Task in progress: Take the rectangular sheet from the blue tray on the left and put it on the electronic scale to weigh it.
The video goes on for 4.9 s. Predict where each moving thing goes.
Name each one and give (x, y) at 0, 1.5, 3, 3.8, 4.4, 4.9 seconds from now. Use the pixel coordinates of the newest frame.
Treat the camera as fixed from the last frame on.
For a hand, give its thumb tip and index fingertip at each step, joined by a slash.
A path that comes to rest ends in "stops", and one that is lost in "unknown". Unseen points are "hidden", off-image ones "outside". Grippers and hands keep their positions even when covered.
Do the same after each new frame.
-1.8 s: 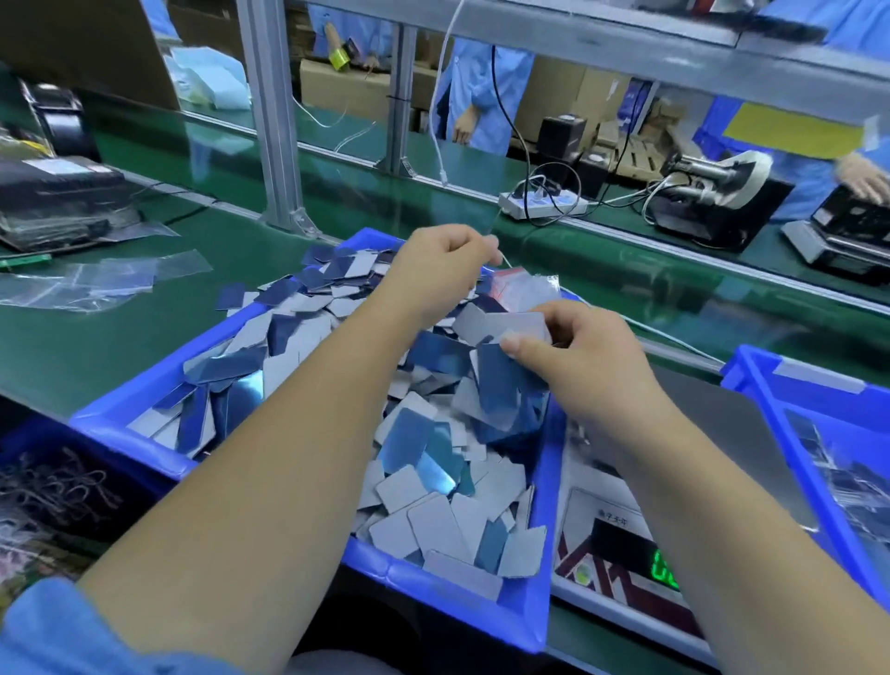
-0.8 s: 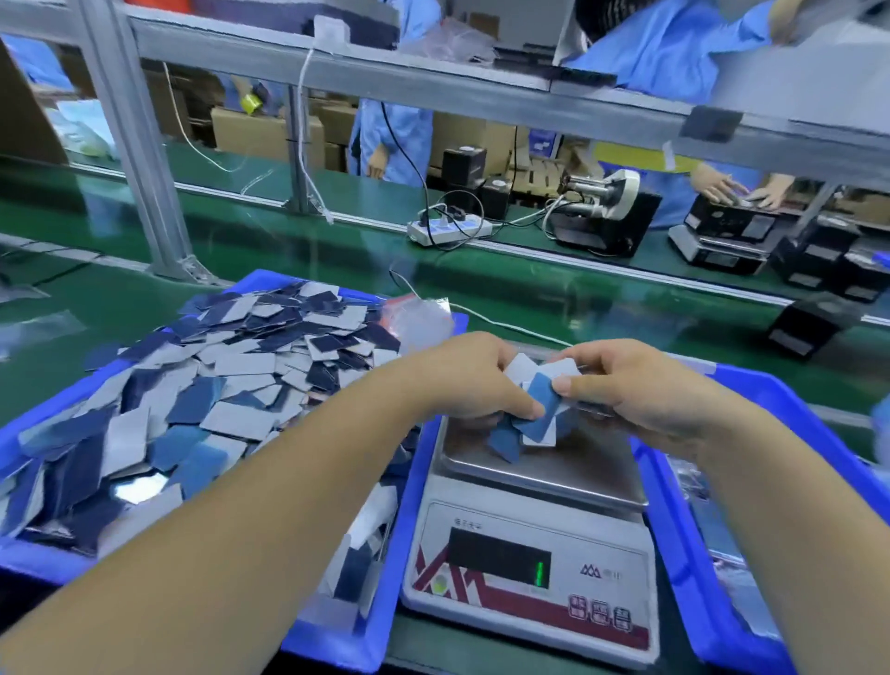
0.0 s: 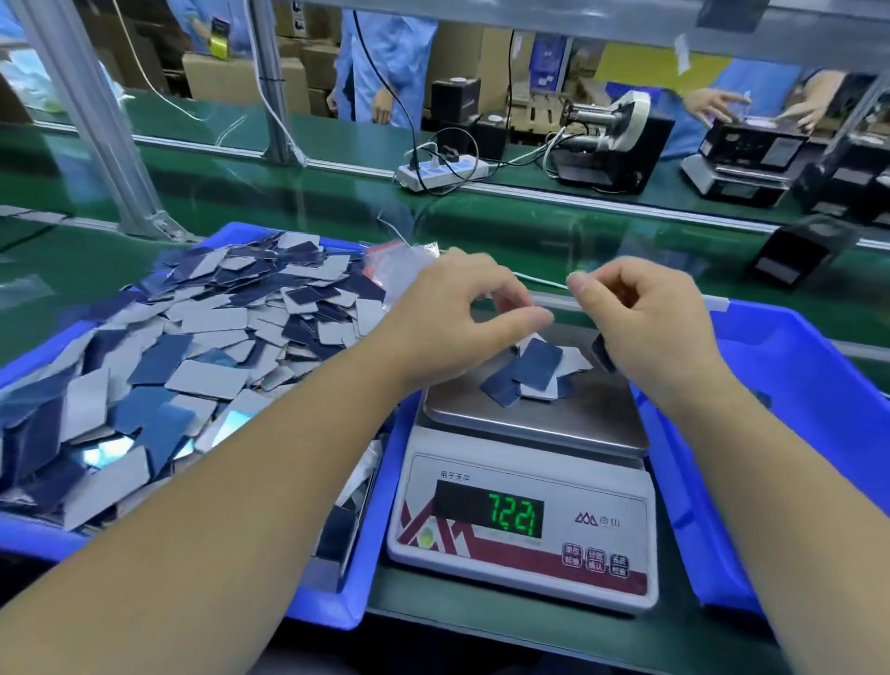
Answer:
bunch of blue and grey rectangular sheets: (535, 372) (528, 372) (530, 372) (540, 366) (527, 323) (526, 322)
left hand: (547, 310)/(534, 316) (544, 352)/(522, 348) (519, 339)/(553, 304) (529, 381)/(537, 322) (502, 331)/(508, 320) (497, 331)/(543, 282)
right hand: (571, 272)/(582, 305) (537, 357)/(536, 332) (542, 352)/(573, 351) (541, 371)/(570, 358) (531, 346)/(557, 317) (516, 348)/(510, 314)

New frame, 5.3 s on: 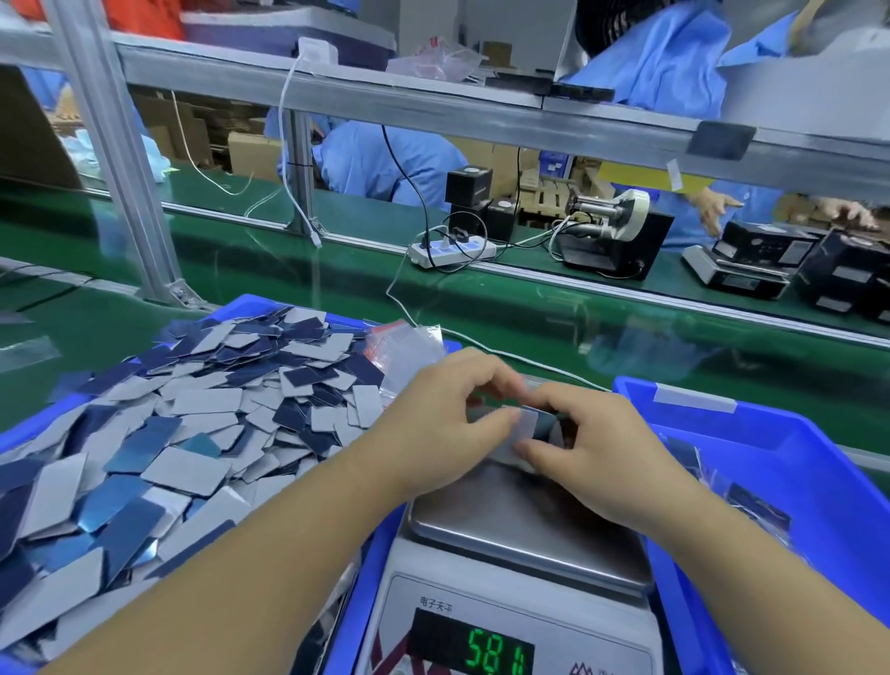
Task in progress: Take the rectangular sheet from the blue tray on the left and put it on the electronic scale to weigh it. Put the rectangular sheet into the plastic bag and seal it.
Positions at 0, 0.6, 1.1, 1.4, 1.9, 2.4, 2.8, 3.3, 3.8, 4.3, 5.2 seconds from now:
bunch of blue and grey rectangular sheets: (517, 431) (525, 441) (526, 447) (515, 437) (509, 450) (510, 449) (505, 450) (521, 447) (527, 450) (532, 441) (547, 393)
small clear zip bag: hidden hidden hidden hidden hidden hidden hidden hidden (406, 365) (414, 340) (482, 347)
left hand: (511, 412)/(532, 393) (483, 395)/(483, 405) (489, 443)/(499, 413) (496, 447)/(515, 424) (500, 455)/(507, 444) (489, 446)/(506, 436) (504, 456)/(510, 441) (521, 456)/(484, 441) (393, 385)/(373, 384) (400, 348)/(401, 355) (518, 400)/(520, 403)
right hand: (513, 443)/(502, 418) (528, 438)/(524, 425) (535, 457)/(528, 432) (529, 459)/(514, 421) (534, 431)/(512, 417) (548, 444)/(541, 437) (513, 477)/(521, 435) (516, 461)/(517, 444) (526, 458)/(525, 448) (534, 446)/(531, 442) (546, 408)/(542, 389)

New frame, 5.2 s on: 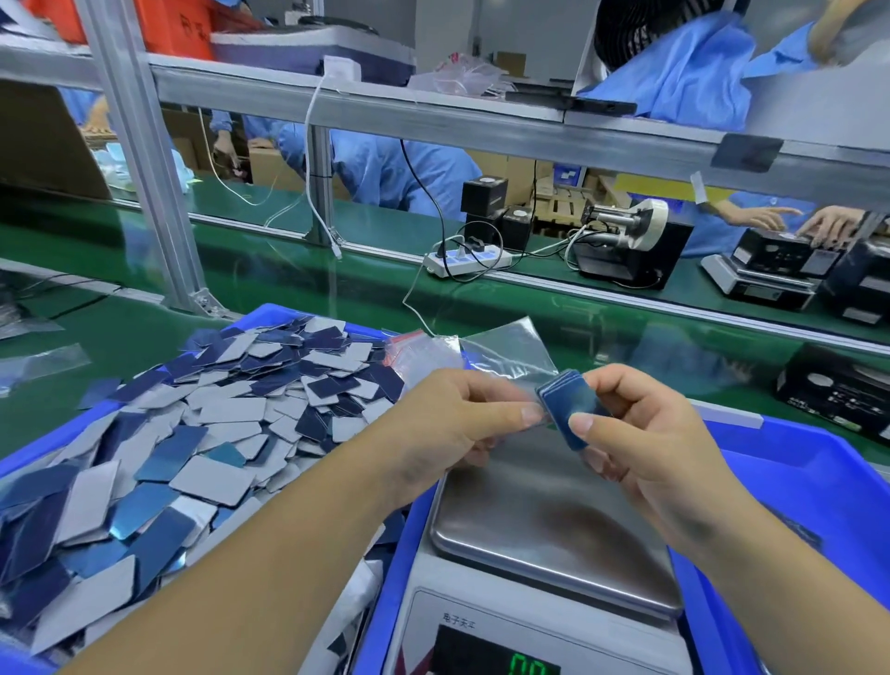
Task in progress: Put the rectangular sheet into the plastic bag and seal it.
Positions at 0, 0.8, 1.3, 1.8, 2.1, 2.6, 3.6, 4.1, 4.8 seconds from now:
bunch of blue and grey rectangular sheets: (573, 409) (559, 428) (556, 432) (551, 431) (556, 427) (552, 421) (543, 408) (517, 393) (508, 395)
small clear zip bag: (506, 362) (471, 365) (474, 376) (474, 371) (489, 372) (527, 388) (528, 378) (519, 378) (516, 387)
left hand: (543, 416)/(545, 418) (493, 377)/(467, 412) (510, 415)/(501, 434) (521, 372)/(520, 404) (528, 400)/(537, 402) (552, 437)/(556, 411) (544, 402)/(554, 390) (554, 409)/(541, 392) (564, 415)/(563, 400)
right hand: (571, 424)/(568, 405) (559, 439)/(552, 423) (556, 443)/(549, 426) (548, 444)/(544, 427) (550, 436)/(543, 421) (548, 437)/(554, 403) (546, 427)/(572, 412) (553, 434)/(560, 399) (547, 406)/(554, 403)

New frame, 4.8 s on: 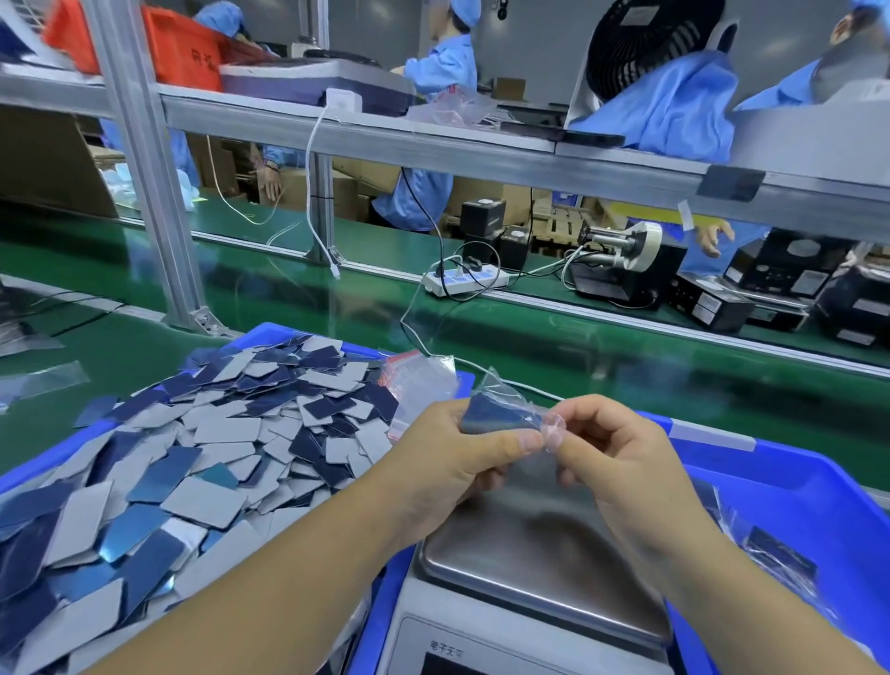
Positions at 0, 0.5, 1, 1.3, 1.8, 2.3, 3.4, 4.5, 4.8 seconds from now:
bunch of blue and grey rectangular sheets: (498, 419) (520, 473) (519, 471) (522, 483) (527, 488) (528, 488) (529, 501) stops
small clear zip bag: (506, 411) (541, 462) (531, 456) (528, 471) (524, 471) (524, 471) (525, 487) (531, 482) (526, 489)
left hand: (551, 439)/(551, 424) (530, 464)/(530, 450) (524, 469)/(533, 441) (542, 453)/(545, 446) (531, 438)/(529, 439) (532, 433)/(527, 437) (547, 454)/(548, 456) (545, 454)/(543, 455) (542, 453)/(542, 449)
right hand: (536, 429)/(542, 427) (559, 435)/(565, 420) (561, 449)/(563, 425) (568, 440)/(561, 424) (558, 447)/(569, 420) (561, 443)/(579, 420) (551, 465)/(564, 439) (547, 461)/(552, 470) (548, 460)/(570, 472)

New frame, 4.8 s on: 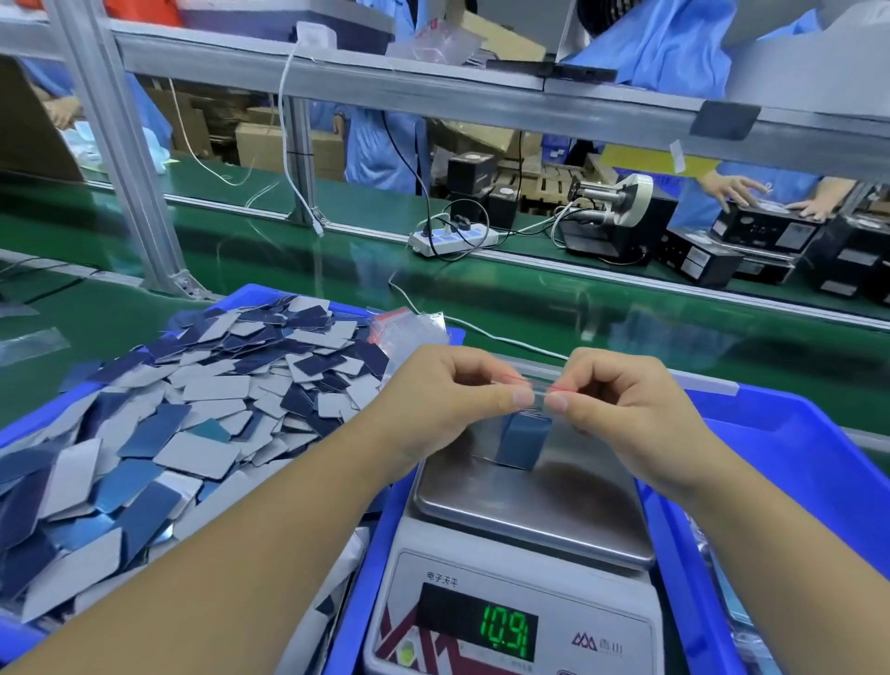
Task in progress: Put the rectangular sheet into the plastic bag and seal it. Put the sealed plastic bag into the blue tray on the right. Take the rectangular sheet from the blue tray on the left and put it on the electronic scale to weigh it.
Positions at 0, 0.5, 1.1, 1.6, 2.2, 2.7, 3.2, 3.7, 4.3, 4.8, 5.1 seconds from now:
bunch of blue and grey rectangular sheets: (523, 438) (532, 451) (528, 449) (528, 449) (535, 437) (720, 430) hidden hidden hidden hidden hidden
small clear zip bag: (516, 429) (523, 444) (520, 446) (520, 446) (530, 436) (714, 431) (697, 472) hidden hidden hidden hidden
left hand: (531, 394)/(531, 390) (528, 399)/(525, 396) (486, 377)/(498, 385) (491, 374)/(505, 385) (494, 388)/(509, 396) (526, 416)/(549, 423) (515, 396)/(536, 406) (367, 391)/(380, 390) (380, 468)/(364, 415) (379, 449)/(337, 443) (382, 487)/(342, 462)
right hand: (537, 400)/(559, 411) (541, 409)/(551, 419) (541, 406)/(540, 394) (510, 489)/(494, 409) (517, 463)/(504, 404) (699, 453)/(685, 438) (685, 474)/(695, 478) (504, 420)/(496, 427) (511, 398)/(508, 412) stops

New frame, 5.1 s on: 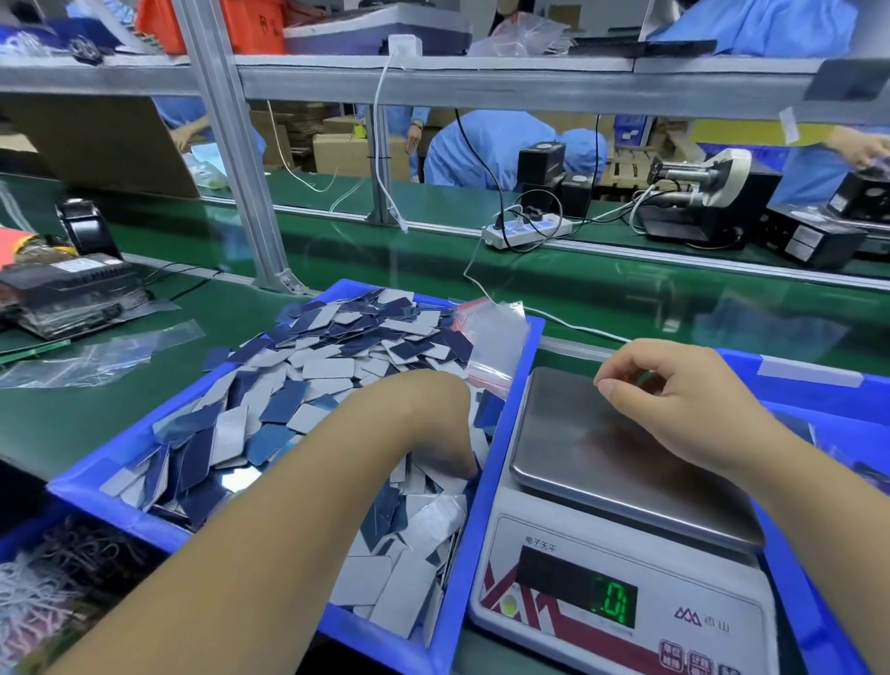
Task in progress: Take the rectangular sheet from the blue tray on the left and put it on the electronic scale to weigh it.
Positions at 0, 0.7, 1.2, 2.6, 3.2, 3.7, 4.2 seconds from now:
bunch of light grey rectangular sheets: hidden (432, 468) (433, 505) (614, 447) stops
left hand: (475, 462)/(439, 436) (466, 479)/(465, 435) (458, 518)/(468, 447) (515, 391)/(527, 391) (454, 501)/(442, 482) (467, 494)/(432, 492) (451, 465)/(437, 466)
right hand: (601, 383)/(600, 394) (613, 385)/(612, 398) (610, 389)/(610, 401) (649, 354)/(647, 370) (639, 367)/(639, 381) (636, 375)/(634, 387) (634, 373)/(632, 387)

